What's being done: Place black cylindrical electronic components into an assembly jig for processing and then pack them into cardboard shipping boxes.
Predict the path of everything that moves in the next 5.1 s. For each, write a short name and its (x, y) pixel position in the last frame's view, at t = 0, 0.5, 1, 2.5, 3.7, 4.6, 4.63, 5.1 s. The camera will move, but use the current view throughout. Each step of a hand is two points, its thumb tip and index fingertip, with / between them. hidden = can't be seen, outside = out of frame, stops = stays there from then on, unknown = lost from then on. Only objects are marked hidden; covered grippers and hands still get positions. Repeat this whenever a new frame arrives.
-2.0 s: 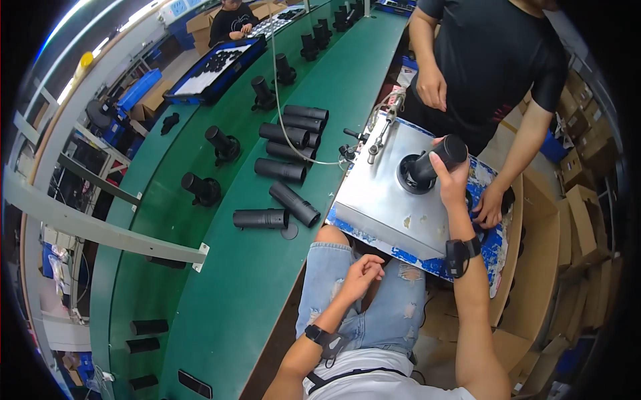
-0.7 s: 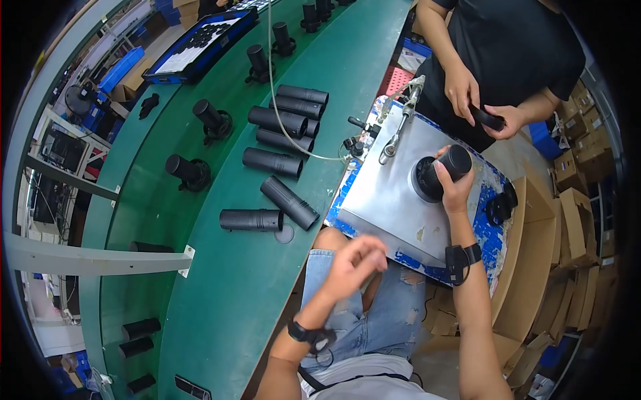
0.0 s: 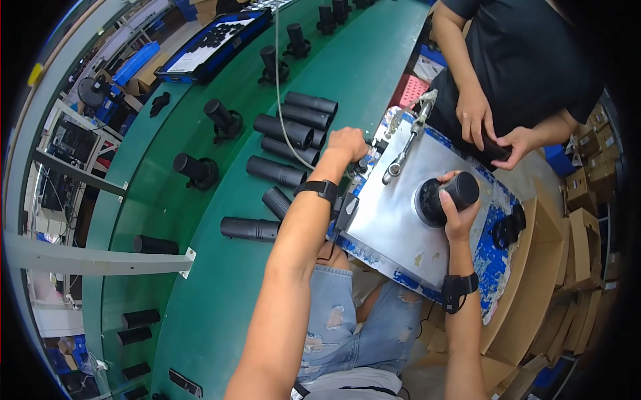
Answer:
black cylindrical tube: (452, 195) (384, 270) (167, 216) (183, 169) stops
black cylindrical tube: (156, 245) (156, 245) (156, 245) (172, 226) (415, 284) (472, 266) (474, 259) (452, 187)
left hand: (362, 146)/(357, 141) (371, 286)/(361, 226) (186, 193)/(166, 196) (165, 233)/(160, 214) (364, 312)/(387, 301) (371, 289)/(385, 285) (371, 290)/(385, 285) (379, 293)/(390, 287)
right hand: (444, 193)/(457, 176) (368, 308)/(380, 232) (385, 311)/(387, 300) (379, 316)/(380, 311) (441, 314)/(436, 267) (496, 295)/(508, 250) (497, 286)/(509, 241) (440, 184)/(451, 172)

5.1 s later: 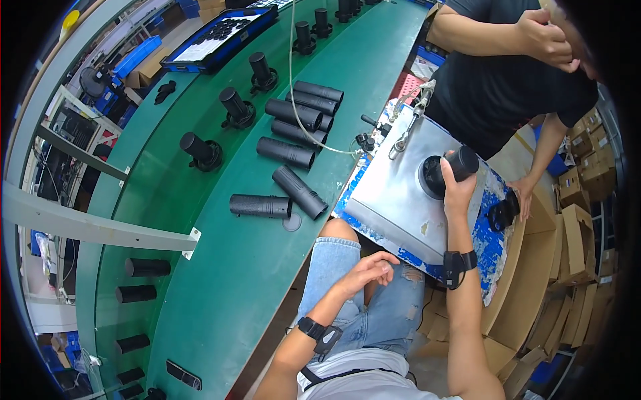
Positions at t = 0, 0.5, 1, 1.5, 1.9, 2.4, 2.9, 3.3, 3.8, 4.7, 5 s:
black cylindrical tube: (452, 168) (450, 170) (449, 171) (449, 177) (404, 217) (200, 174) (201, 159) stops
black cylindrical tube: (147, 267) (147, 267) (147, 267) (147, 267) (147, 267) (147, 267) (147, 267) (141, 250) (167, 224) (438, 290) (426, 305)
left hand: (388, 268)/(397, 263) (388, 273)/(396, 269) (374, 120)/(371, 118) (371, 123)/(363, 119) (379, 247)/(365, 193) (194, 177)/(174, 180) (166, 170)/(155, 171) (167, 238)/(162, 236) (168, 211)/(161, 201) (398, 315)/(402, 278) (384, 298)/(398, 306)
right hand: (442, 163)/(451, 153) (444, 159)/(447, 154) (442, 161)/(451, 156) (456, 163)/(466, 155) (393, 263)/(396, 199) (369, 304)/(370, 288) (368, 304)/(371, 291) (368, 302)/(370, 291) (364, 304)/(367, 295) (445, 291)/(435, 253) (461, 305)/(451, 265)

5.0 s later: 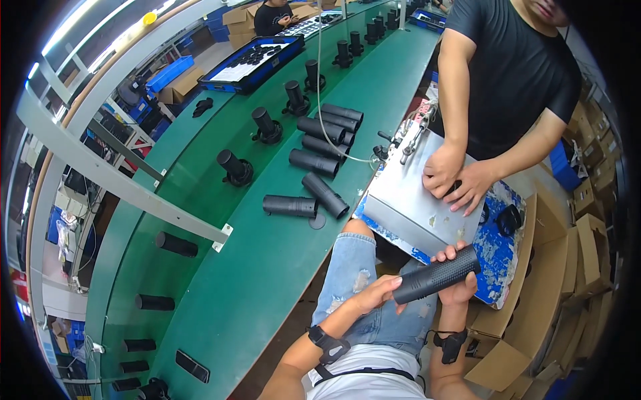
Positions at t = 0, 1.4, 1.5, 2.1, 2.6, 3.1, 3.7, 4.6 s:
black cylindrical tube: (437, 276) (449, 168) (451, 166) (457, 170) (459, 173) (511, 140) (249, 178) (233, 180)
left hand: (400, 278)/(413, 290) (406, 249)/(413, 249) (407, 251)/(413, 251) (391, 220)/(396, 219) (389, 136)/(383, 139) (383, 118)/(378, 111) (263, 171)/(244, 166) (222, 158)/(212, 157)
right hand: (470, 277)/(459, 244) (444, 157)/(458, 152) (442, 156)/(457, 151) (450, 161)/(456, 152) (451, 162)/(458, 152) (515, 140)/(504, 124) (385, 286)/(390, 272) (377, 299)/(379, 295)

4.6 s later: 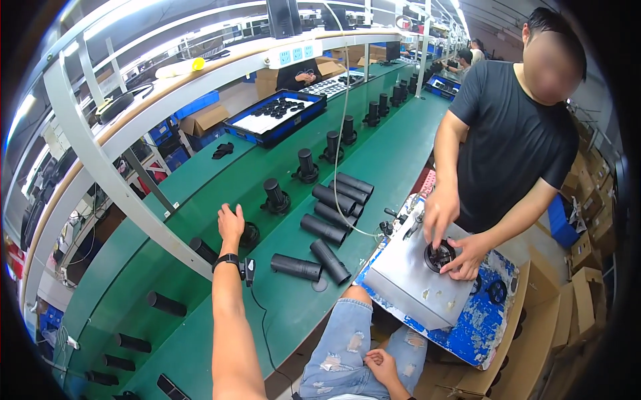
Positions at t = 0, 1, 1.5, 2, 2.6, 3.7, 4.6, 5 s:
black cylindrical tube: (243, 230) (288, 188) stops
black cylindrical tube: (203, 250) (205, 223) (396, 347) (425, 315) (452, 242) (451, 244) (452, 248) (441, 231)
left hand: (239, 208)/(228, 205) (202, 209)/(208, 198) (374, 339)/(416, 326) (390, 324)/(404, 329) (378, 317)/(389, 316) (377, 319)/(388, 319) (381, 217)/(383, 214) (376, 219)/(376, 199)
right hand: (366, 359)/(368, 356) (371, 355)/(370, 352) (428, 332)/(378, 317) (454, 300)/(433, 280) (454, 231)/(463, 222) (447, 244)/(450, 233) (447, 244)/(452, 235) (451, 244)/(447, 208)

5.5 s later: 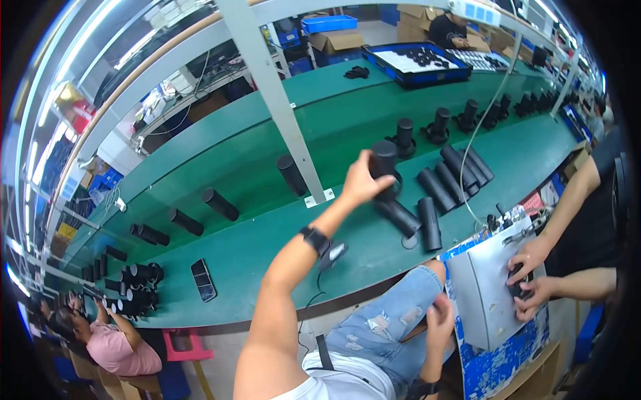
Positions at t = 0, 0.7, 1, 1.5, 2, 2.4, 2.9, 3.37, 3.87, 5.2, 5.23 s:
black cylindrical tube: (385, 168) (354, 157) (360, 149) stops
black cylindrical tube: (291, 175) (291, 175) (303, 164) (308, 165) (425, 261) (475, 352) (497, 342) (512, 331) (540, 275) (533, 272) (534, 272)
left hand: (393, 184)/(374, 160) (362, 154)/(343, 141) (338, 155)/(328, 148) (312, 160)/(310, 159) (380, 241)/(409, 238) (455, 340)/(473, 314) (467, 313)/(468, 333) (473, 341)/(490, 308) (458, 313)/(462, 310) (480, 281)/(482, 282) (487, 262)/(488, 264)
right hand: (429, 311)/(441, 295) (405, 331)/(404, 329) (408, 333)/(406, 332) (405, 333)/(405, 330) (426, 329)/(442, 314) (477, 350)/(480, 328) (523, 364)/(533, 330) (531, 356)/(544, 328) (549, 265)/(559, 266) (531, 266)/(540, 262) (531, 266)/(539, 262)

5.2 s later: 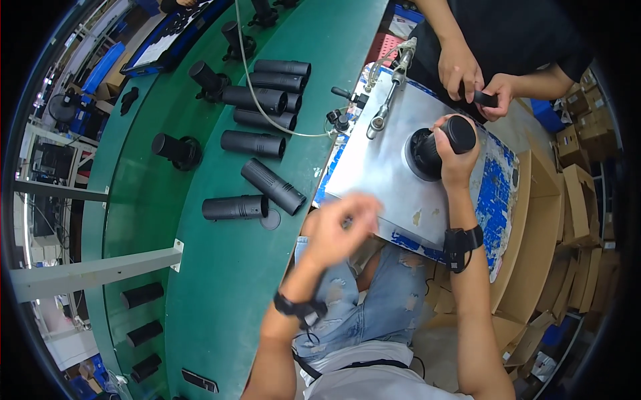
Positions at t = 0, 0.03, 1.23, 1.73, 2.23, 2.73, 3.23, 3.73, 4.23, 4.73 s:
black cylindrical tube: (448, 141) (448, 141) (378, 218) (159, 192) (156, 193) stops
black cylindrical tube: (142, 294) (142, 294) (142, 294) (142, 294) (142, 294) (142, 294) (152, 294) (346, 303) (454, 318) (469, 321)
left hand: (377, 212)/(382, 209) (367, 185)/(372, 183) (367, 260)/(338, 190) (164, 182)/(143, 189) (140, 197)/(130, 191) (138, 259)/(115, 260) (147, 321)/(124, 327) (336, 316)/(355, 298) (399, 354)/(422, 318) (422, 348)/(438, 328)
right hand: (439, 132)/(448, 120) (439, 134)/(448, 121) (340, 318)/(335, 198) (398, 275)/(398, 264) (384, 278)/(386, 268) (379, 277)/(379, 271) (371, 291)/(372, 283) (357, 333)/(346, 304) (469, 384)/(506, 326) (508, 372)/(523, 329)

